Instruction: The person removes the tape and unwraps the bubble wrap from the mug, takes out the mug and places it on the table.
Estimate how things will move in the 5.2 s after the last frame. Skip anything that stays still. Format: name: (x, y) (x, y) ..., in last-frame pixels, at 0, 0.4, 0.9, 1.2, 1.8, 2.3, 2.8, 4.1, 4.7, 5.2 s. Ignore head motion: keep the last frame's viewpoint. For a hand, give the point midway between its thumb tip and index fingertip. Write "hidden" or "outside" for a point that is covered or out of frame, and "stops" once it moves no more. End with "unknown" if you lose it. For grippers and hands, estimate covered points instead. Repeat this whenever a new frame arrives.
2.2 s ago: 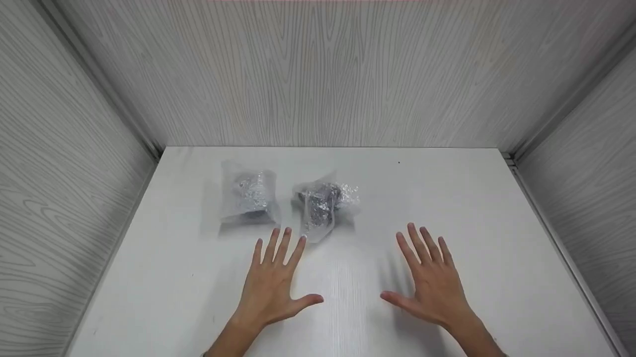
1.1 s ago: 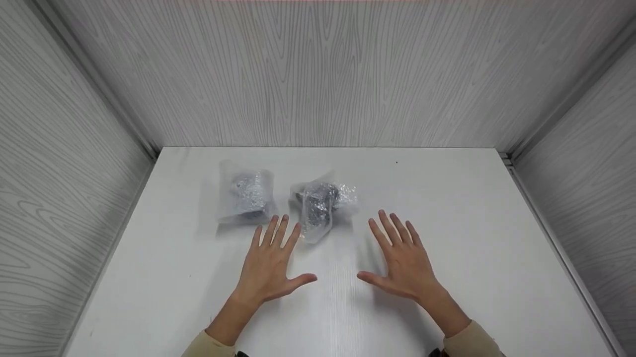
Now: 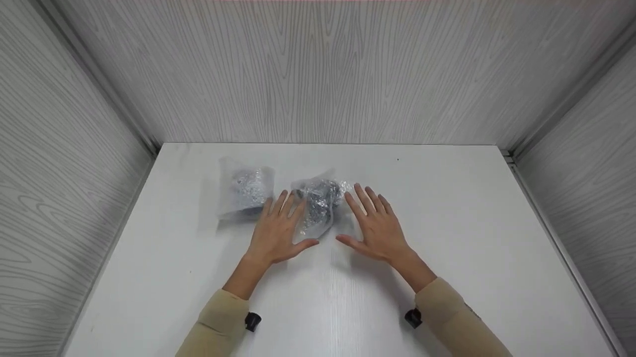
dark mug: (318, 200) (318, 200) (318, 200) (318, 200) (320, 203) (324, 204) (328, 206) (334, 212) stops
clear bubble wrap sheet: (319, 204) (319, 204) (319, 204) (319, 204) (320, 207) (324, 209) (328, 213) (334, 217) stops
left hand: (307, 214) (308, 206) (309, 199) (309, 199) (310, 202) (314, 207) (317, 212) (311, 214) (306, 207) (307, 210)
right hand: (338, 210) (333, 203) (330, 196) (330, 196) (331, 197) (336, 200) (340, 202) (346, 208) (333, 210) (333, 211)

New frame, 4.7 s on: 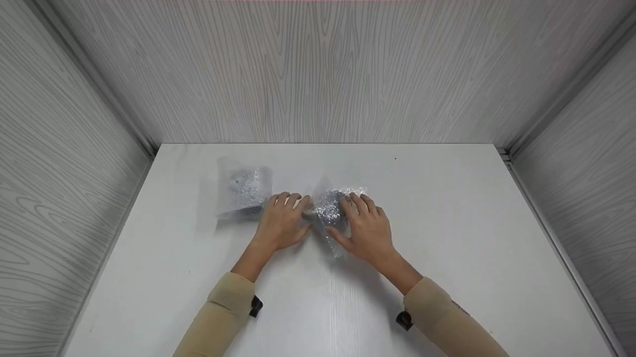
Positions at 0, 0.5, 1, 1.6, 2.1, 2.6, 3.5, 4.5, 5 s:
dark mug: (333, 210) (333, 211) (335, 212) (340, 215) (345, 219) (349, 224) (355, 235) stops
clear bubble wrap sheet: (332, 212) (332, 212) (334, 210) (337, 212) (341, 216) (345, 221) (349, 233) stops
left hand: (305, 206) (305, 209) (306, 216) (314, 226) (321, 231) (325, 235) (330, 248) stops
right hand: (330, 209) (331, 209) (336, 212) (344, 216) (350, 219) (354, 223) (360, 236) (361, 238) (350, 235)

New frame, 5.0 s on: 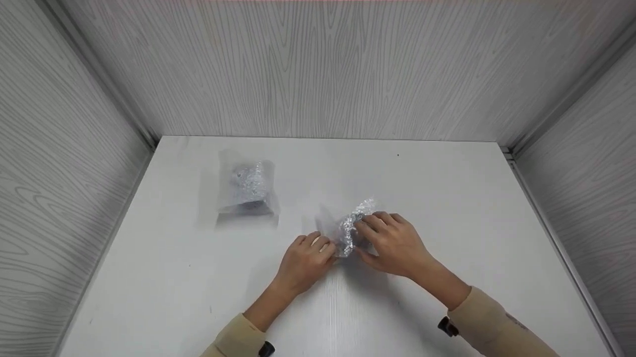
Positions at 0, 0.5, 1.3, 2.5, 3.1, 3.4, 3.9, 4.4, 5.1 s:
right hand: (352, 231) (342, 232) (341, 233) (336, 239) (338, 239) (338, 232) stops

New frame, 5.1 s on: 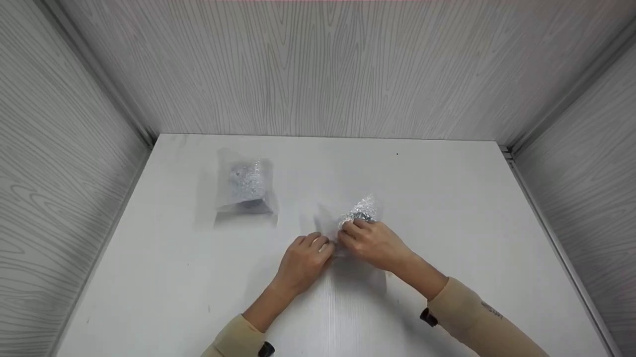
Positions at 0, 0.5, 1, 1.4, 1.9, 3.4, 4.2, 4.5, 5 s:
right hand: (339, 232) (336, 235) (337, 227) (334, 230) (333, 231) (337, 223) (343, 223) (346, 222) (356, 220)

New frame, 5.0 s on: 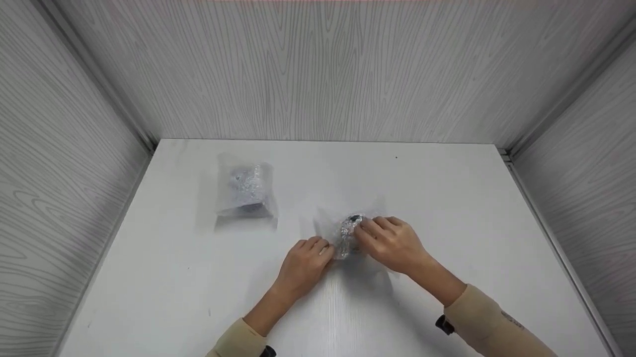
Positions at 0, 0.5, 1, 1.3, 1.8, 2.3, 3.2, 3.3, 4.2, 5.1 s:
clear bubble wrap sheet: (350, 233) (356, 236) (360, 237) (362, 237) (365, 238) (368, 238) (373, 238) (373, 238) (376, 238) (379, 239)
right hand: (355, 224) (365, 223) (378, 223) (384, 223) (393, 222) (402, 223) (421, 218) (424, 218) (438, 218) (443, 221)

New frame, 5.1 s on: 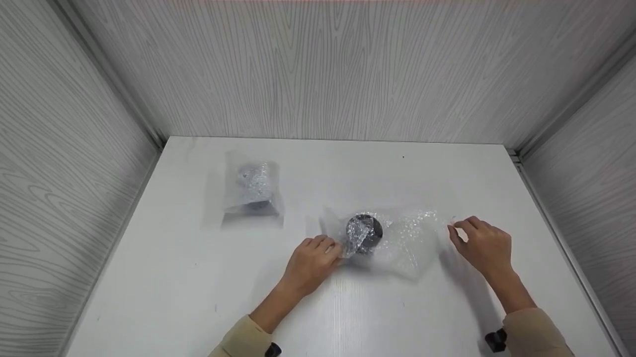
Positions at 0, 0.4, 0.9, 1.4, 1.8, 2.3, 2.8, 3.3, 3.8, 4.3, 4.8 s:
right hand: (450, 221) (450, 223) (451, 226) (450, 229) (453, 231) (456, 232) (442, 227) (423, 226) (399, 226) (379, 228) (369, 231)

